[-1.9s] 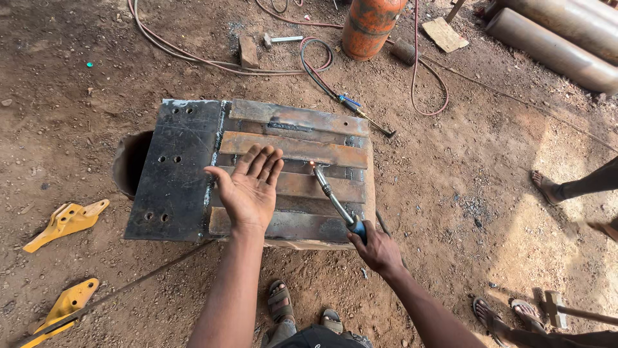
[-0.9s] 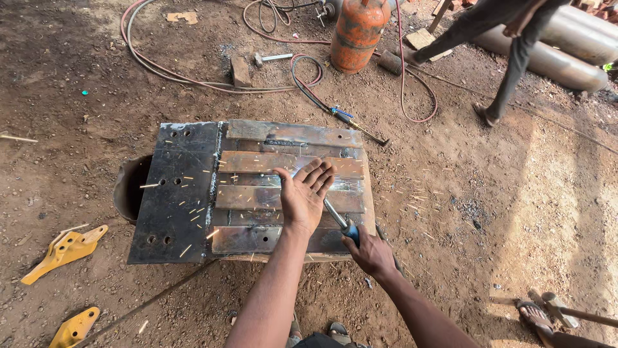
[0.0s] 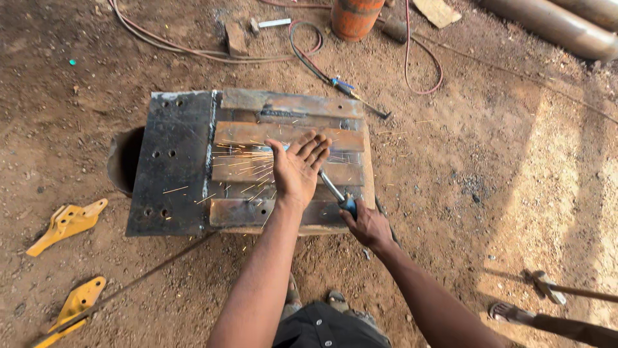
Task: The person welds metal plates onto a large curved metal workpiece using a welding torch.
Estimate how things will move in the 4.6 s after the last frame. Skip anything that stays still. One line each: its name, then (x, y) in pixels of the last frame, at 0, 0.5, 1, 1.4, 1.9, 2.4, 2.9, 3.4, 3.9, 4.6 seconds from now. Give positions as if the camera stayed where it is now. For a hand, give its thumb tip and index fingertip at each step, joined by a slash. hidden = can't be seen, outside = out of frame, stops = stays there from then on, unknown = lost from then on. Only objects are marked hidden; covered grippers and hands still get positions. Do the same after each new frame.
blue-handled welding torch: (346, 203) (360, 206) (387, 206) (427, 167) (444, 75) (381, 80) (335, 85) (304, 96) (292, 108) (288, 110)
left hand: (266, 140)/(314, 134) (219, 129)/(268, 121) (84, 149)/(138, 129) (215, 157)/(227, 164) outside outside (427, 267)/(407, 259) (424, 213)/(391, 210) (427, 145)/(377, 159) (433, 126)/(380, 150)
right hand: (343, 212)/(355, 209) (356, 216)/(367, 202) (383, 215)/(388, 202) (432, 175)/(426, 168) (456, 85)/(435, 85) (393, 78)/(378, 88) (346, 80)/(337, 89) (307, 86)/(305, 101) (290, 99)/(294, 108) (287, 97)/(286, 119)

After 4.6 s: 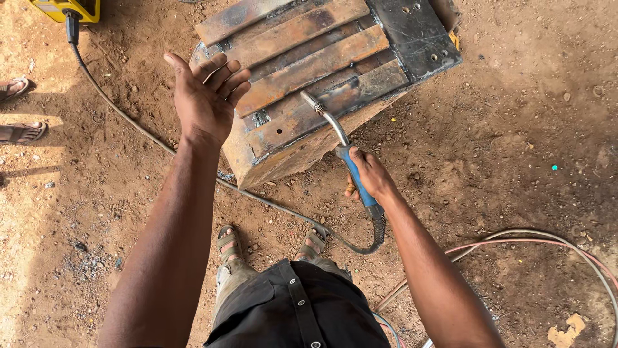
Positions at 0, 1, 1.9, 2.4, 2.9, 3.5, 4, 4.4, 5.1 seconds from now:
blue-handled welding torch: (347, 151) (344, 153) (338, 158) (350, 159) (342, 157) (342, 157) (342, 157) (345, 158) (375, 190)
left hand: (163, 59)/(223, 58) (263, 67)/(318, 71) (253, 73)/(310, 74) (182, 71)/(245, 58) (234, 75)/(293, 70) (261, 78)/(317, 80) (261, 78)/(317, 80) (249, 83)/(304, 83) (200, 245)/(207, 259)
right hand: (355, 148)/(346, 157) (351, 150)/(341, 159) (344, 154)/(337, 161) (356, 157)/(348, 160) (349, 155)/(342, 162) (349, 155)/(341, 165) (349, 154)/(343, 172) (349, 156)/(344, 170) (383, 194)/(373, 184)

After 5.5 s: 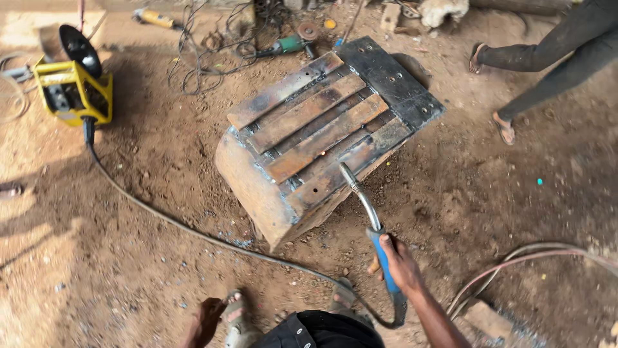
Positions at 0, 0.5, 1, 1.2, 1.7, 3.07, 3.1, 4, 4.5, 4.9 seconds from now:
blue-handled welding torch: (378, 235) (415, 205) (405, 162) (398, 160) (386, 162) (379, 160) (379, 160) (379, 159) (377, 157) (391, 154)
left hand: (228, 297)/(224, 303) (220, 234)/(216, 240) (261, 170)/(251, 147) (265, 169)/(256, 146) (260, 169)/(253, 147) (259, 173)/(250, 150) (259, 173)/(250, 150) (258, 175)/(251, 151) (258, 172)/(251, 150) (257, 177)/(253, 145)
right hand: (385, 236)/(373, 232) (405, 210)/(404, 202) (410, 161)/(397, 168) (402, 155)/(392, 168) (391, 155)/(382, 168) (383, 154)/(375, 165) (383, 154)/(375, 165) (382, 154)/(376, 170) (381, 155)/(377, 176) (394, 148)/(384, 157)

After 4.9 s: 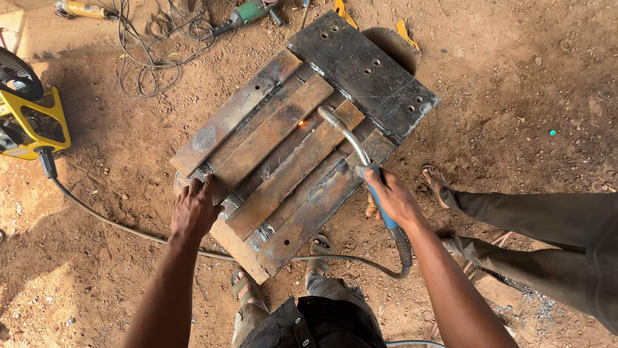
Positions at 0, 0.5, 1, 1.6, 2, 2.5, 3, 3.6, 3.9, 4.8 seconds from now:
blue-handled welding torch: (369, 171) (339, 159) (317, 163) (260, 268) (182, 323) (78, 249) (91, 150) (175, 125) (211, 157) (227, 166)
left hand: (221, 209)/(207, 174) (227, 212)/(214, 179) (226, 202)/(224, 181) (237, 191)/(234, 171) (259, 163)/(253, 164) (276, 153)/(286, 156) (294, 187)/(303, 189) (280, 253)/(291, 271) (271, 266)/(277, 286) (254, 268)/(260, 287)
right hand: (370, 171)/(362, 170) (335, 159)/(337, 165) (307, 165)/(315, 169) (248, 268)/(255, 270) (167, 323)/(193, 312) (66, 240)/(103, 247) (81, 141)/(108, 156) (173, 116)/(187, 128) (210, 148)/(214, 148) (223, 159)/(231, 158)

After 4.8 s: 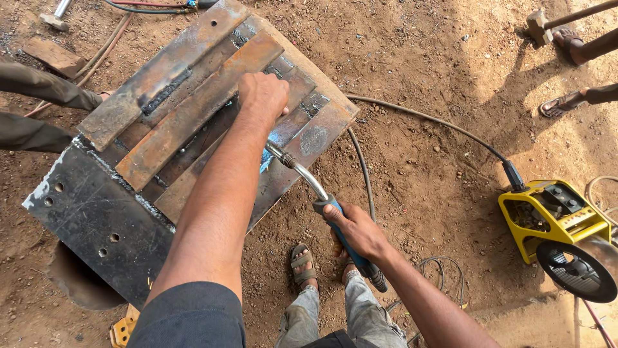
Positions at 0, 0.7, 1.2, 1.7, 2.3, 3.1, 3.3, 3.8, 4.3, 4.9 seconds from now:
blue-handled welding torch: (326, 205) (331, 209) (337, 233) (340, 253) (361, 302) (359, 336) (357, 336) (360, 310) (339, 322) outside
left hand: (284, 110)/(277, 96) (287, 116)/(279, 102) (285, 139)/(277, 126) (290, 160)/(283, 147) (303, 209)/(297, 193) (293, 244)/(286, 228) (291, 246)/(284, 230) (274, 213)/(262, 214) outside outside
right hand: (326, 206)/(330, 224) (331, 209)/(334, 227) (338, 235)/(341, 254) (343, 252)/(343, 270) (364, 298)/(362, 323) (361, 333)/outside (361, 332)/outside (365, 313)/(358, 321) (344, 333)/(345, 335) outside

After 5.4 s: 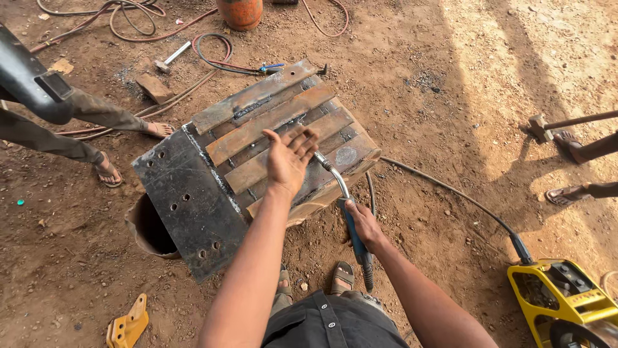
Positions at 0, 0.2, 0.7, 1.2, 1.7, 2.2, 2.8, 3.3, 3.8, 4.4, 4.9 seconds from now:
blue-handled welding torch: (347, 202) (344, 188) (342, 180) (344, 174) (351, 181) (368, 206) (392, 242) (351, 214) (332, 191) (320, 188) (311, 191)
left hand: (262, 131)/(302, 129) (276, 120)/(316, 120) (283, 120)/(323, 119) (288, 119)/(327, 117) (147, 151)/(200, 125) (144, 154)/(194, 130) (168, 130)/(215, 110) (170, 145)/(220, 124) (183, 167)/(233, 143) (206, 149)/(256, 134) (224, 143)/(272, 131)
right hand: (349, 201)/(344, 215) (348, 184)/(345, 202) (346, 175)/(344, 196) (350, 171)/(342, 187) (354, 180)/(348, 187) (367, 208)/(366, 210) (388, 246)/(399, 235) (350, 216)/(346, 213) (333, 192)/(332, 199) (319, 189)/(322, 197) (309, 191)/(314, 199)

